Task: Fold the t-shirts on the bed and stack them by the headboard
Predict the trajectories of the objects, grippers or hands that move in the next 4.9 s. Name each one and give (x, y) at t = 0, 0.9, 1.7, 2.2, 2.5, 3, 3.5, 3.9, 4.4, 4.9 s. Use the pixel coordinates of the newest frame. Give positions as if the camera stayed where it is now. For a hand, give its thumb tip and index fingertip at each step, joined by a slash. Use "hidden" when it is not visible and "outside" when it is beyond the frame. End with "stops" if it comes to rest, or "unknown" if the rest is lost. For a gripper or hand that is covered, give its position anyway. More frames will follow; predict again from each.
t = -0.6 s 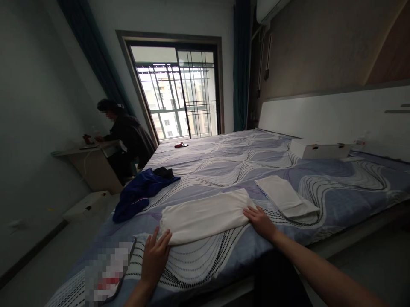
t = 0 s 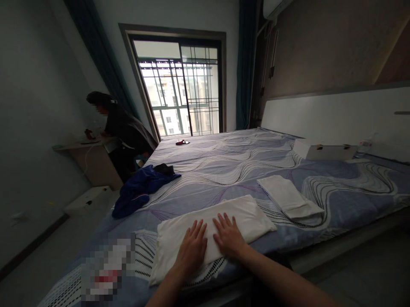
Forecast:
white t-shirt: (211, 232) (211, 234) (215, 232) (227, 214) (238, 220) (241, 222) (228, 227) (229, 224) (224, 228) (224, 228)
left hand: (200, 244)/(204, 227) (168, 235)/(168, 225) (148, 248)/(153, 230) (150, 245)/(156, 229) (162, 239)/(163, 228) (218, 213)/(213, 218) (205, 212)/(203, 212) (222, 228)/(223, 215) (211, 219)/(210, 209) (214, 218)/(210, 208)
right hand: (217, 236)/(215, 219) (246, 204)/(248, 197) (158, 280)/(164, 247) (237, 199)/(233, 198) (260, 212)/(259, 210) (263, 222)/(263, 216) (252, 229)/(257, 216) (227, 227)/(228, 208) (232, 210)/(232, 201) (216, 221)/(214, 208)

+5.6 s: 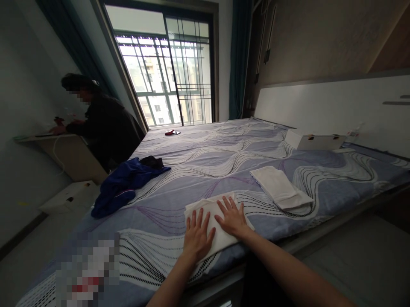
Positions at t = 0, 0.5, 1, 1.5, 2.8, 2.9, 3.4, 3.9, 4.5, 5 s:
white t-shirt: (216, 223) (216, 223) (215, 222) (216, 222) (275, 179) (275, 180) (276, 184) stops
left hand: (213, 228)/(209, 211) (209, 212)/(204, 201) (193, 217)/(186, 217) (195, 214)/(191, 213) (262, 175)/(250, 170) (267, 180)/(256, 172) (266, 185)/(262, 177) (268, 183)/(265, 174) (271, 186)/(261, 174) (242, 193)/(237, 184)
right hand: (215, 215)/(217, 200) (219, 208)/(225, 194) (229, 208)/(234, 207) (229, 207)/(229, 207) (281, 170)/(287, 159) (271, 179)/(272, 171) (259, 171)/(263, 165) (271, 179)/(275, 172) (271, 175)/(277, 169) (273, 178)/(278, 173)

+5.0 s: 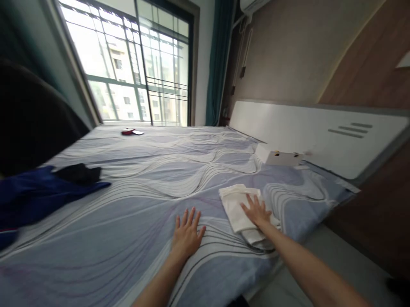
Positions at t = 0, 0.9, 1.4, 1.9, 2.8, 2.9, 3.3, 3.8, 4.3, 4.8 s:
black t-shirt with red logo: (80, 174) (80, 174) (80, 174) (82, 177) (136, 198) (141, 211) (146, 218) (147, 298) outside outside
blue shirt: (32, 194) (32, 194) (32, 194) (32, 194) outside outside outside stops
left hand: (204, 227)/(200, 212) (100, 277)/(104, 250) (102, 219)/(98, 208) (99, 180)/(86, 184) (132, 215)/(136, 217) (128, 243)/(132, 246) (109, 232)/(109, 222) outside outside outside
right hand: (242, 203)/(247, 195) (107, 290)/(116, 258) (112, 264)/(122, 237) (118, 259)/(122, 230) (126, 251)/(137, 225) (134, 247)/(145, 225) (137, 258)/(135, 242) outside outside (186, 265)/(191, 255)

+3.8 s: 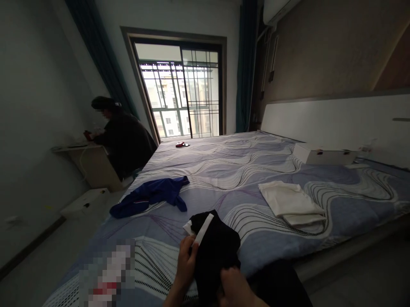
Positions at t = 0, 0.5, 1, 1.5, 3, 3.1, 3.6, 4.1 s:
black t-shirt with red logo: (216, 247) (212, 272) (233, 276) (231, 275) (233, 288) (238, 288) outside (225, 270)
left hand: (197, 241)/(199, 240) (196, 267)/(188, 247) (195, 257)/(194, 255) (185, 261)/(189, 257) (184, 269)/(186, 270) (189, 276)/(186, 277) (107, 284)/(111, 275) (178, 238)/(172, 242)
right hand: (222, 293)/(216, 277) (217, 252)/(214, 248) (249, 208)/(249, 207) (257, 219)/(254, 219) (260, 237)/(258, 234) (266, 240)/(261, 232) (261, 301)/(245, 290) (252, 216)/(252, 212)

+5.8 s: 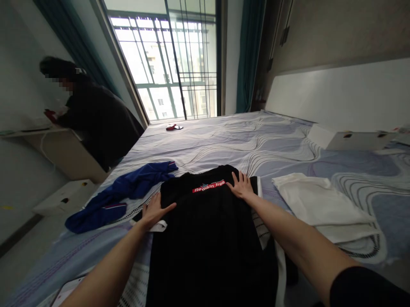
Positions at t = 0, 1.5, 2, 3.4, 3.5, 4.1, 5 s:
black t-shirt with red logo: (208, 239) (212, 288) (211, 264) (211, 224) (210, 224) (212, 238) (216, 278)
right hand: (227, 183)/(234, 172) outside/(281, 288) (210, 244)/(213, 221) (222, 167)/(224, 165) (222, 167)/(224, 164) (236, 208)/(237, 194) (327, 289)/(324, 294)

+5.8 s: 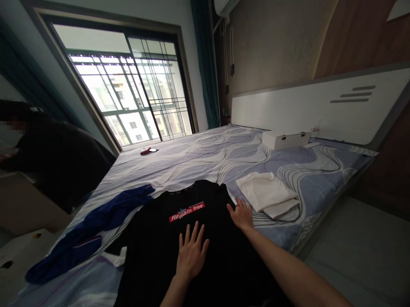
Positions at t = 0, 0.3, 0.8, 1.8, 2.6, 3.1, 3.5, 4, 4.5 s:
black t-shirt with red logo: (192, 252) (192, 252) (189, 228) (192, 228) (182, 233) (183, 239) (179, 240) (179, 235) (179, 235)
left hand: (207, 240)/(204, 225) (216, 206)/(215, 197) (220, 207)/(224, 197) (236, 220)/(235, 222) (205, 193)/(207, 195) (200, 206)/(200, 207) (200, 205)/(199, 209) (210, 205)/(207, 198) (240, 217)/(230, 204)
right hand: (229, 205)/(234, 202) (229, 193)/(230, 195) (238, 192)/(241, 191) (244, 192)/(248, 198) (222, 225)/(211, 210) (239, 211)/(230, 204) (231, 209)/(222, 206) (207, 198)/(205, 191) (202, 184)/(204, 177)

